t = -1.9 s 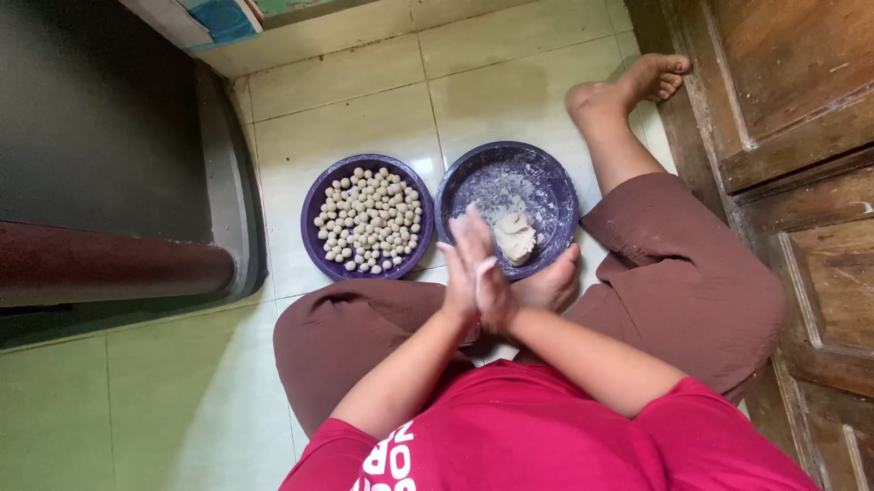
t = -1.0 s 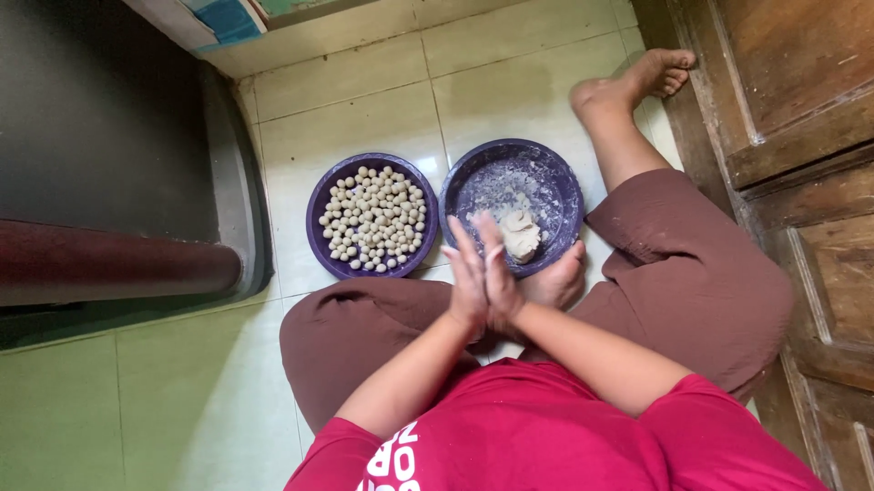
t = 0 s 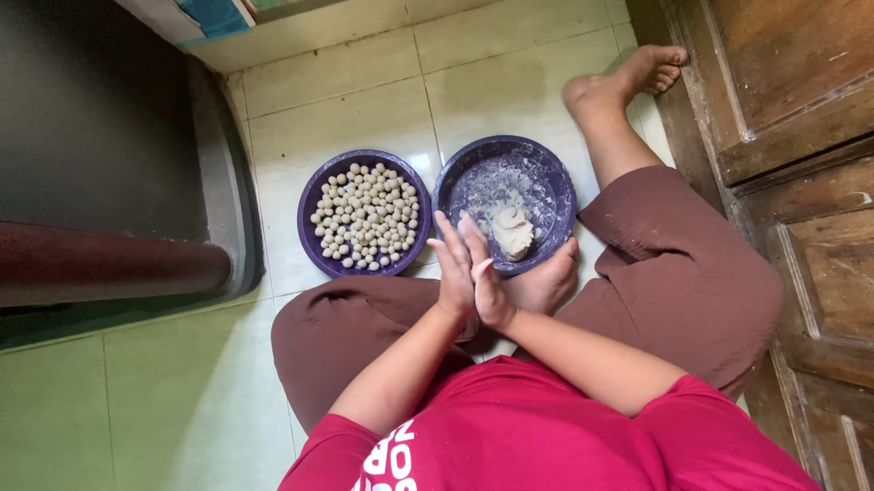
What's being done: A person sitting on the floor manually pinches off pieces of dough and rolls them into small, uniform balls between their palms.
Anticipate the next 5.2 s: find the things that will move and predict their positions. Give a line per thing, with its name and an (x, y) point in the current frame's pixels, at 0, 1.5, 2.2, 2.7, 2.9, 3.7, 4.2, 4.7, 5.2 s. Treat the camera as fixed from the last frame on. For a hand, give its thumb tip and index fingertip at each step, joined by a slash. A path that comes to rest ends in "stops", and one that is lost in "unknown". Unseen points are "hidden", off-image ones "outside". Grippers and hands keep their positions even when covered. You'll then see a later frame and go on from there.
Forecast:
left hand: (429, 244)/(436, 215) (419, 226)/(450, 211) (344, 198)/(346, 194) (426, 215)/(428, 212) (442, 222)/(444, 222) (460, 226)/(467, 224) (465, 234)/(467, 236) (464, 236)/(464, 238) (457, 232)/(456, 237)
right hand: (458, 273)/(445, 235) (453, 259)/(441, 226) (492, 228)/(497, 209) (503, 220)/(504, 217) (510, 216)/(505, 218) (476, 240)/(468, 225) (466, 247)/(467, 239) (472, 242)/(471, 230) (466, 237)/(467, 230)

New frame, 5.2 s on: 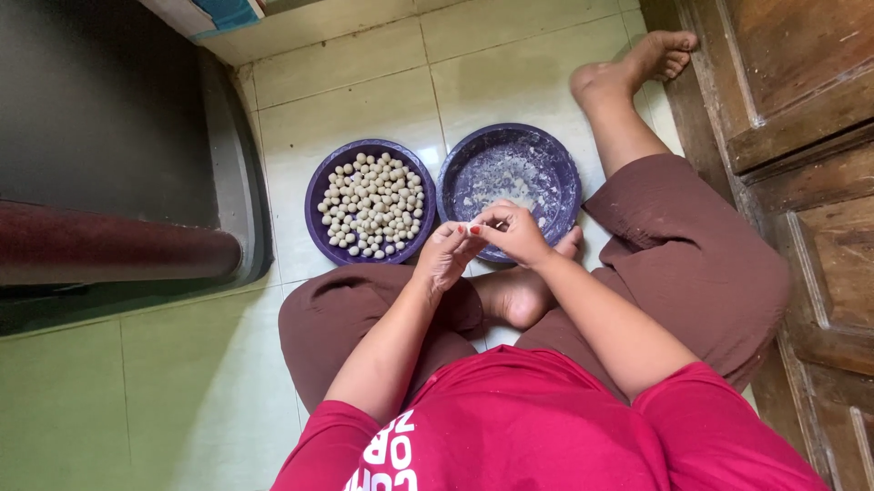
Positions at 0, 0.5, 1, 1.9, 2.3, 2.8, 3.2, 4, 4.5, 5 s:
left hand: (464, 224)/(463, 229) (470, 228)/(467, 214) (480, 241)/(469, 212) (422, 219)/(452, 201) (427, 229)/(462, 213) (445, 224)/(463, 207) (449, 223)/(464, 195) (439, 225)/(451, 201) (443, 230)/(457, 205) (444, 223)/(461, 198)
right hand: (472, 229)/(474, 222) (475, 241)/(471, 233) (475, 249)/(472, 236) (465, 275)/(446, 226) unknown

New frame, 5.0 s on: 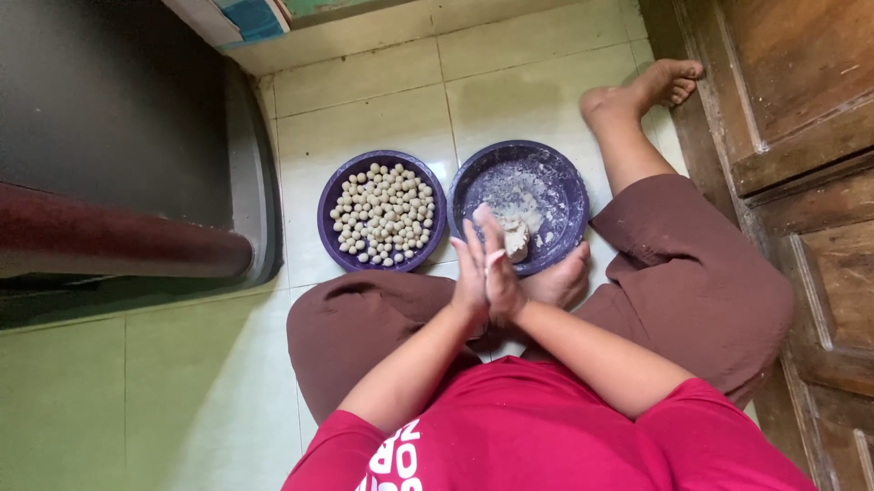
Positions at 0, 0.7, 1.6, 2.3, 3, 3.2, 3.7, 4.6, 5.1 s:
large lump of white dough: (513, 239) (513, 239) (513, 239) (513, 239) (513, 239) (504, 246) stops
small piece of dough: hidden hidden hidden hidden hidden hidden hidden (504, 225) (473, 244)
left hand: (451, 233)/(468, 210) (456, 239)/(470, 217) (440, 233)/(455, 213) (437, 232)/(454, 219) (364, 219)/(377, 209) (411, 219)/(427, 213) (514, 267)/(485, 222) (515, 257)/(499, 231) (443, 216)/(481, 213)

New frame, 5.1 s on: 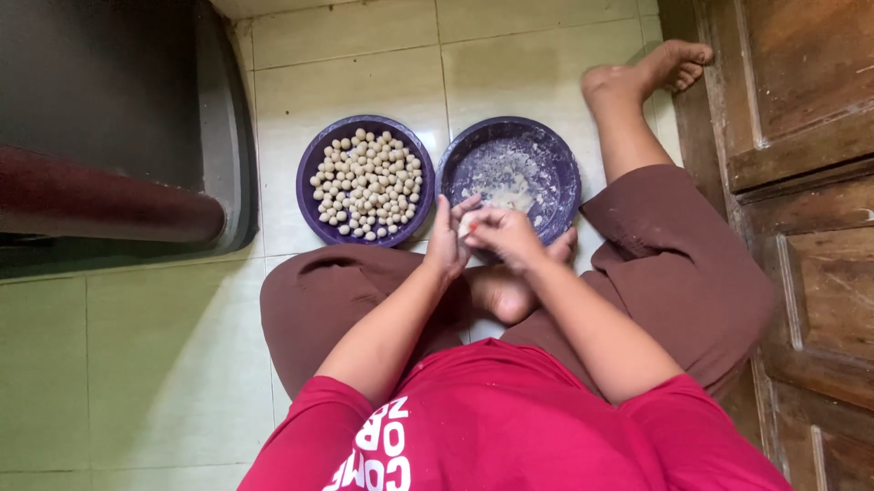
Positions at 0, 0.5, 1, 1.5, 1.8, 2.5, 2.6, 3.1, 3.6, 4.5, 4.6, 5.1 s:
small piece of dough: (467, 226) (455, 244) hidden hidden hidden hidden hidden hidden hidden hidden hidden hidden
left hand: (438, 196)/(476, 195) (424, 198)/(463, 193) (436, 206)/(485, 197) (461, 219)/(488, 210) (443, 211)/(467, 198) (438, 214)/(455, 195) (450, 220)/(465, 199) (451, 217)/(467, 198) (440, 208)/(458, 189) (459, 226)/(476, 207) (460, 224)/(477, 205) (443, 210)/(459, 193)
right hand: (472, 226)/(471, 222) (458, 249)/(447, 244) (483, 265)/(461, 213) (508, 227)/(485, 182) (500, 237)/(477, 197) (490, 243)/(470, 206) (509, 224)/(491, 190) (498, 229)/(478, 190) (503, 233)/(486, 194) (510, 223)/(494, 187) (507, 232)/(484, 189) unknown

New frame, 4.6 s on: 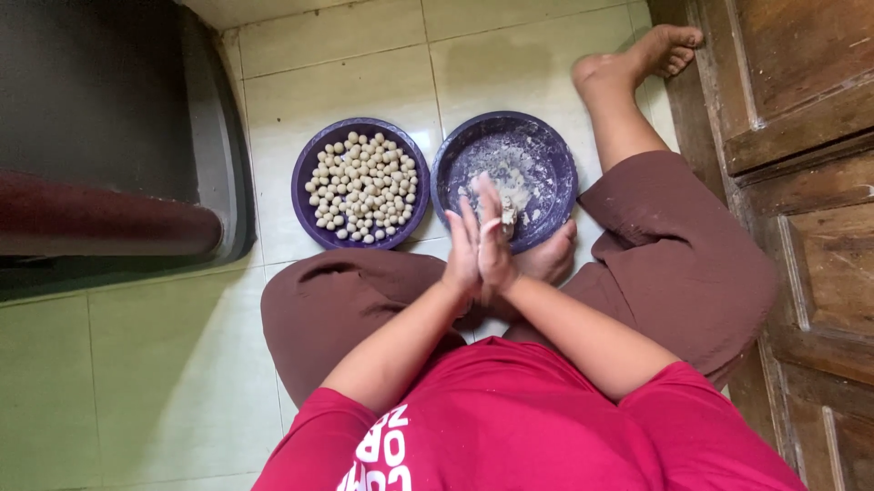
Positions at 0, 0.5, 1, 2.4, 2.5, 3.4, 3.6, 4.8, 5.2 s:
large lump of white dough: (507, 214) (507, 214) (507, 214) (507, 214) (507, 214) (475, 213) (475, 214) (492, 212) (496, 209)
small piece of dough: hidden hidden hidden hidden hidden hidden hidden (505, 202) (509, 171)
left hand: (448, 215)/(466, 194) (432, 201)/(448, 183) (442, 205)/(463, 186) (434, 182)/(445, 191) (390, 166)/(395, 175) (323, 170)/(325, 174) (335, 170)/(337, 174) (497, 221)/(496, 199) (486, 215)/(490, 188)

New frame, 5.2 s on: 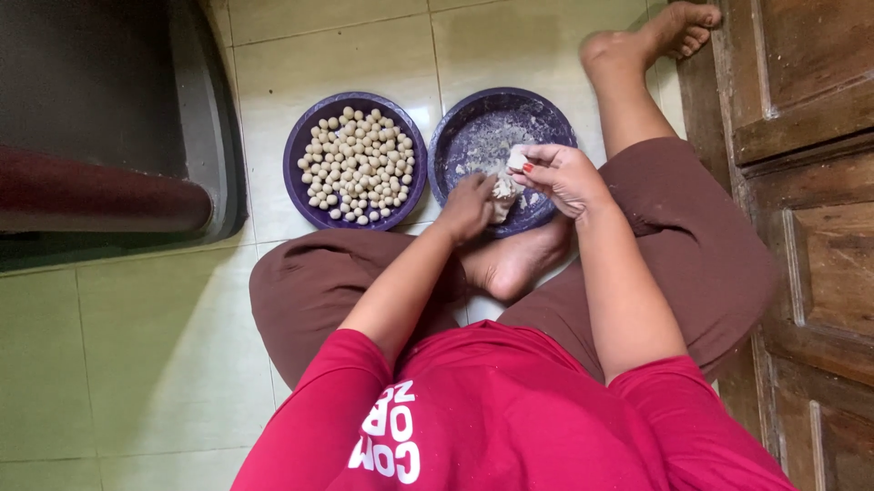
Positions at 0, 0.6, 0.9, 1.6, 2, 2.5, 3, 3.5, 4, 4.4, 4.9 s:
left hand: (490, 202)/(496, 174) (412, 162)/(459, 158) (450, 168)/(483, 168) (448, 192)/(476, 175) (452, 185)/(479, 172) (440, 185)/(462, 166) (453, 199)/(479, 180) (449, 198)/(478, 179) (433, 189)/(466, 172) (432, 189)/(466, 174) (446, 202)/(483, 186)
right hand: (525, 166)/(522, 151) (448, 223)/(442, 215) (486, 197)/(458, 160) (509, 212)/(476, 158) (513, 202)/(483, 152) (486, 236)/(456, 180) (507, 196)/(488, 159) (508, 194)/(472, 157) (489, 230)/(460, 187) (490, 219)/(464, 170) (512, 205)/(482, 161)

